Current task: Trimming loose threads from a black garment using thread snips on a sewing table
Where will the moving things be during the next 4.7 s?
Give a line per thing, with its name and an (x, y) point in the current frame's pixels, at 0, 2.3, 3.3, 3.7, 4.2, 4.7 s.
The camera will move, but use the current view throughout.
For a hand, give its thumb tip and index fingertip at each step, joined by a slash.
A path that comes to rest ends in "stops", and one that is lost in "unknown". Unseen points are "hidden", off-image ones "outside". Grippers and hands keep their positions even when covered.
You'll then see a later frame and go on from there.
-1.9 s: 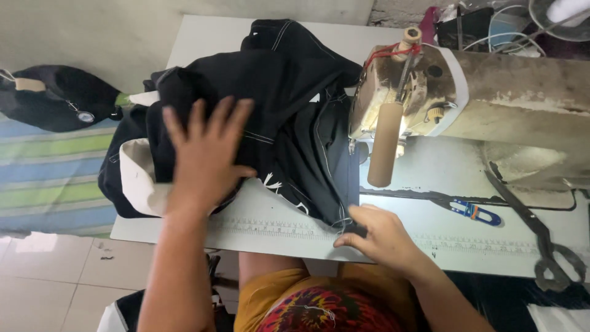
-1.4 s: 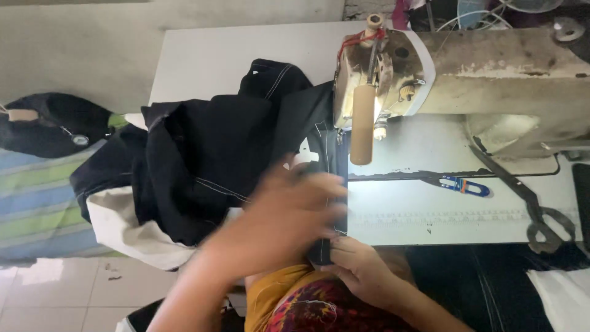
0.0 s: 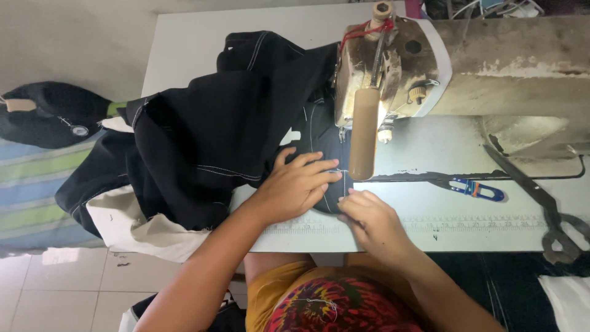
black garment with white stitching and white pockets: (212, 138) (215, 122) (209, 142) (206, 144) (211, 144) (205, 148)
blue thread snips: (470, 188) (470, 188) (349, 200) (354, 196) (347, 181) (321, 194)
left hand: (324, 187)/(337, 183) (315, 195)/(319, 186) (322, 186)/(324, 190) (316, 183)/(321, 190) (301, 194)/(302, 198) (271, 188)/(277, 194)
right hand: (339, 215)/(336, 213) (530, 178)/(537, 150) (347, 205)/(357, 201) (353, 201)/(363, 199) (351, 191)/(357, 189) (314, 197)/(319, 199)

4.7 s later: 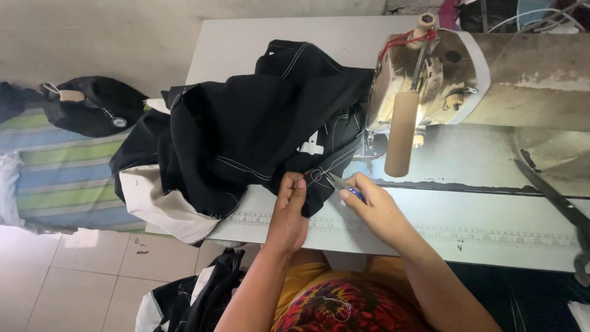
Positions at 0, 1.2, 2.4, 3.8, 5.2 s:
black garment with white stitching and white pockets: (244, 136) (247, 137) (274, 133) (255, 150) (266, 179)
blue thread snips: (348, 189) (345, 194) (493, 192) (495, 178) (495, 178)
left hand: (302, 179)/(306, 185) (299, 182)/(305, 185) (267, 169)/(253, 158) (192, 217)/(131, 188) (232, 207)/(228, 194)
right hand: (341, 191)/(345, 194) (342, 196)/(343, 205) (482, 193)/(487, 191) (381, 231)/(368, 198) (351, 179)/(343, 186)

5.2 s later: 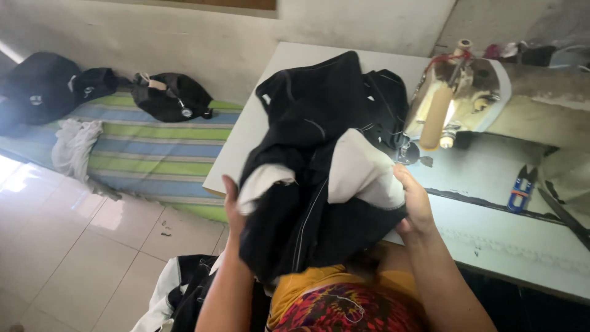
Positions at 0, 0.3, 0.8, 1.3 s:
black garment with white stitching and white pockets: (318, 161) (311, 168) (309, 174) (302, 159)
left hand: (285, 178)/(281, 171) (281, 204)/(273, 200) (298, 265)/(292, 233) (266, 246)/(268, 210)
right hand: (390, 174)/(383, 179) (362, 191)/(350, 178) (328, 234)/(328, 208) (329, 195)/(334, 176)

